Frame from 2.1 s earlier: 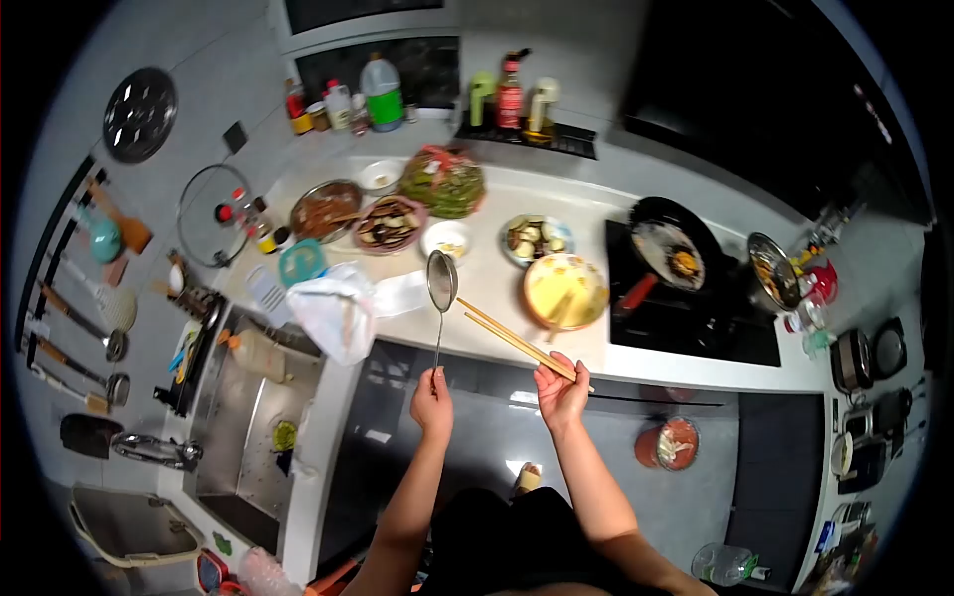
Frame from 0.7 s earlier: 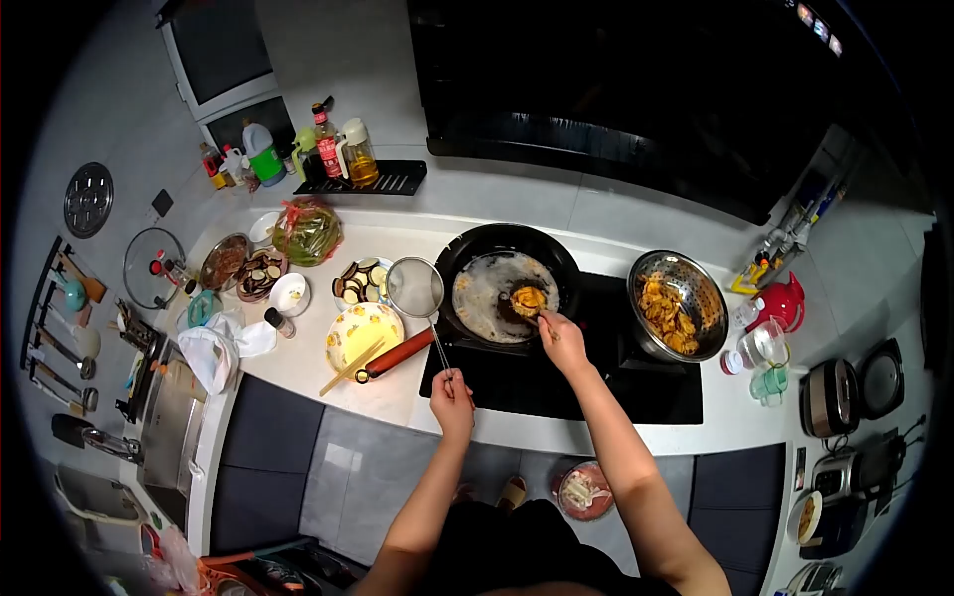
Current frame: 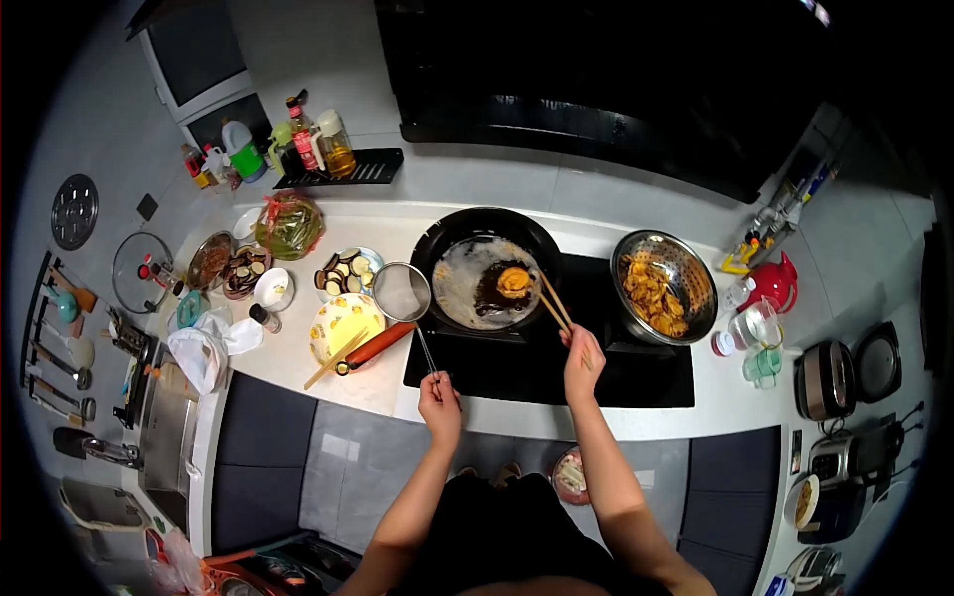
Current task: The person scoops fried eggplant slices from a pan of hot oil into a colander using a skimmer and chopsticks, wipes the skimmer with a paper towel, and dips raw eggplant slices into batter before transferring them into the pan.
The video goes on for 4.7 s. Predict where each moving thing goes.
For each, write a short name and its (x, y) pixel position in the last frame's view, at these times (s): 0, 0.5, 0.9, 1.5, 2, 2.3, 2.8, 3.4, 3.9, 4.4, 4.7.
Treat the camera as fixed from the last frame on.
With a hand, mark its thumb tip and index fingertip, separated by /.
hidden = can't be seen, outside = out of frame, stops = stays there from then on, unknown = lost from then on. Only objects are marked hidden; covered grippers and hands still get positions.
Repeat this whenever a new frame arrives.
metal mesh skimmer: (401, 292) (481, 317) (603, 313) (723, 383) (805, 513) (807, 577) (801, 591) (823, 548) (796, 526) (725, 531) (662, 540)
pair of wooden chopsticks: (558, 305) (631, 351) (705, 325) hidden hidden hidden hidden hidden hidden hidden hidden
white paper towel: hidden hidden hidden hidden hidden hidden (789, 585) (826, 549) (798, 523) (738, 535) (647, 566)
left hand: (445, 376)/(447, 377) (500, 406)/(503, 407) (608, 400)/(606, 401) (684, 461)/(683, 459) (767, 547)/(766, 546) (789, 568)/(788, 566) (789, 584)/(792, 579) (823, 552)/(826, 552) (799, 522)/(805, 519) (734, 535)/(744, 527) (642, 570)/(654, 565)
right hand: (580, 330)/(571, 328) (619, 391)/(620, 381) (676, 335)/(685, 327) (697, 447)/(693, 441) (771, 537)/(765, 536) (782, 592)/(780, 589) outside (801, 582)/(802, 579) (787, 560)/(784, 558) (735, 560)/(730, 559) (691, 557)/(694, 548)

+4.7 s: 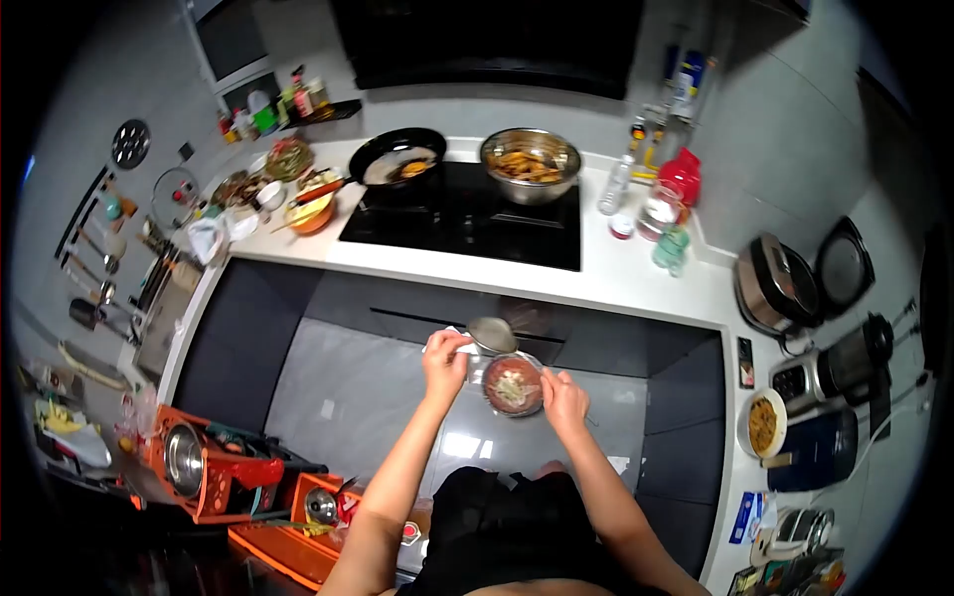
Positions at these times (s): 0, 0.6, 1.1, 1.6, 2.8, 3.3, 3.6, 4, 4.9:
metal mesh skimmer: (492, 335) (361, 296) (318, 274) (288, 258) (354, 217) (368, 212) (374, 203) (367, 217) (382, 213)
white paper towel: (461, 343) (385, 304) (340, 289) (322, 271) (376, 236) (382, 259) (365, 229) (388, 241) (369, 232)
left hand: (460, 352)/(468, 343) (363, 289)/(371, 283) (317, 274)/(326, 267) (299, 251)/(307, 253) (357, 218)/(358, 214) (360, 239)/(366, 238) (346, 212)/(346, 203) (367, 222)/(372, 214) (350, 218)/(354, 214)
right hand: (543, 382)/(547, 373) (405, 306)/(406, 303) (360, 271)/(360, 267) (321, 263)/(321, 262) (365, 249)/(361, 254) (383, 244)/(381, 251) (386, 236)/(382, 242) (379, 249)/(376, 256) (385, 245)/(381, 251)

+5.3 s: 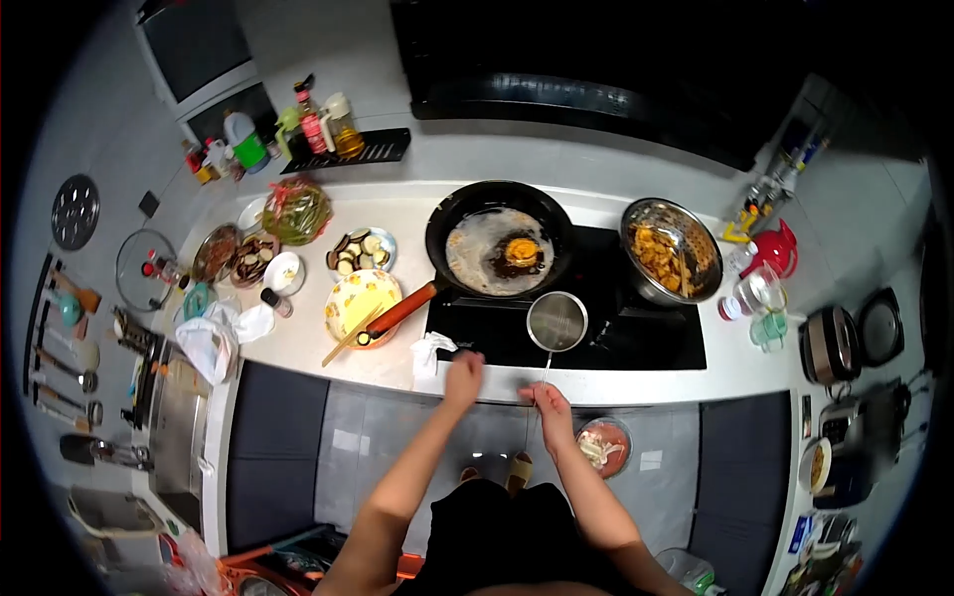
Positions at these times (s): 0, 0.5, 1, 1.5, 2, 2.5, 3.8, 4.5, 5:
metal mesh skimmer: (558, 322) (596, 262) (607, 218) (534, 202) (436, 222) (414, 220) (427, 235) (418, 235) (428, 235)
pair of wooden chopsticks: (683, 265) (683, 265) (687, 271) (657, 246) (550, 267) (531, 263) (559, 289) (548, 293) (566, 284)
battered fried eggplant slice: (522, 252) (522, 252) (522, 252) (522, 252) (523, 252) (524, 253) (505, 274) (490, 283) (510, 264)
left hand: (480, 359)/(477, 355) (569, 355)/(577, 363) (609, 295)/(618, 305) (553, 293)/(564, 301) (454, 315)/(467, 322) (440, 311)/(454, 317) (451, 322)/(463, 326) (439, 318)/(450, 320) (445, 323)/(458, 323)
right hand: (540, 386)/(530, 388) (665, 335)/(664, 327) (691, 288)/(682, 282) (668, 267)/(666, 265) (562, 283)/(561, 281) (527, 265)/(528, 261) (595, 288)/(578, 291) (584, 287)/(567, 292) (603, 285)/(586, 287)

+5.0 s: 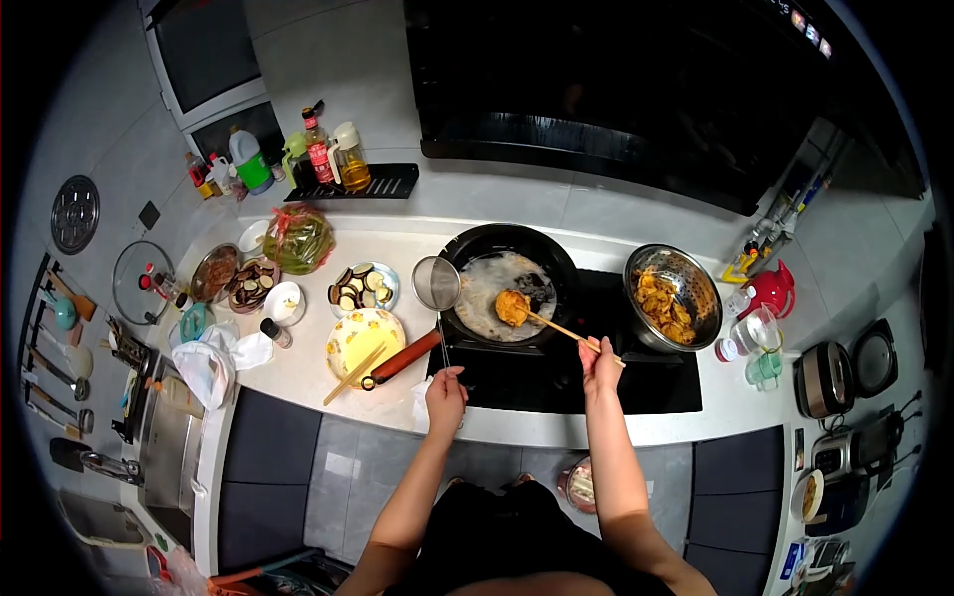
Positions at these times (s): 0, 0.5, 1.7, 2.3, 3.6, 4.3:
metal mesh skimmer: (437, 283) (449, 284) (526, 277) (590, 275) (504, 251) (546, 264)
pair of wooden chopsticks: (571, 335) (579, 338) (655, 312) (705, 317) (675, 331) (675, 331)
battered fried eggplant slice: (513, 307) (521, 306) (621, 265) (688, 305) hidden hidden
left hand: (452, 372)/(464, 373) (460, 374)/(472, 375) (528, 363)/(538, 367) (582, 357)/(590, 361) (476, 363)/(486, 356) (435, 365)/(443, 359)
right hand: (607, 337)/(590, 337) (615, 342)/(598, 343) (682, 342)/(673, 333) (717, 329)/(711, 328) (545, 331)/(544, 329) (573, 310)/(574, 312)

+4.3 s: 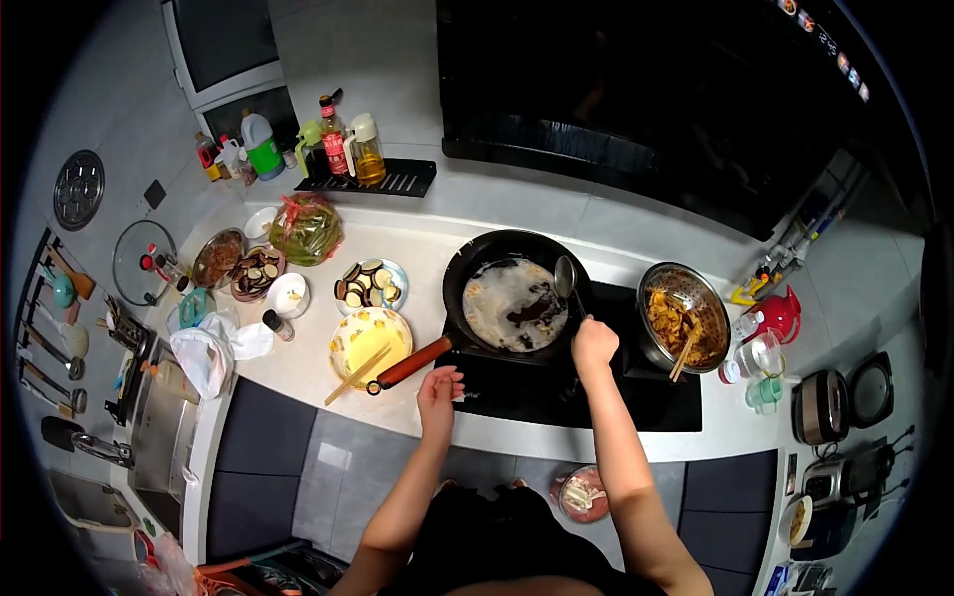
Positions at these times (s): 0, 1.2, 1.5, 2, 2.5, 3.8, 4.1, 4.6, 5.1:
metal mesh skimmer: (563, 277) (464, 303) (475, 314) (526, 326) (486, 330) (513, 330) (482, 319) (458, 313) (457, 309)
left hand: (445, 375)/(453, 369) (418, 409)/(424, 402) unknown
right hand: (587, 326)/(587, 328) (514, 364)/(514, 363) (522, 379)/(520, 372) (566, 383)/(565, 383) (526, 388)/(526, 390) (522, 400)/(515, 399) (498, 388)/(499, 383) (478, 375)/(481, 368) (476, 373)/(471, 369)

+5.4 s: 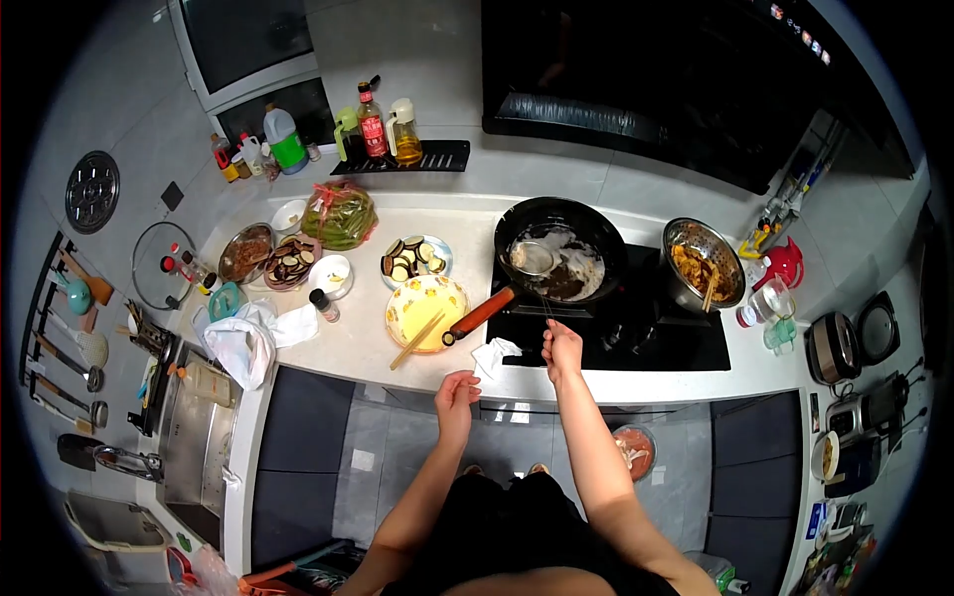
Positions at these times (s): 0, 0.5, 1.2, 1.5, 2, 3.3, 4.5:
metal mesh skimmer: (531, 258) (610, 260) (591, 260) (566, 261) (526, 261) (526, 237) (577, 271)
left hand: (464, 382)/(471, 374) (495, 373)/(502, 367) (490, 370)/(496, 362) (487, 370)/(492, 363) (474, 375)/(479, 368) (448, 374)/(452, 366) (496, 365)/(503, 359)
right hand: (553, 322)/(546, 319) (620, 325)/(617, 322) (610, 308)/(610, 305) (591, 310)/(589, 310) (558, 315)/(551, 319) (544, 277)/(543, 281) (630, 312)/(630, 318)

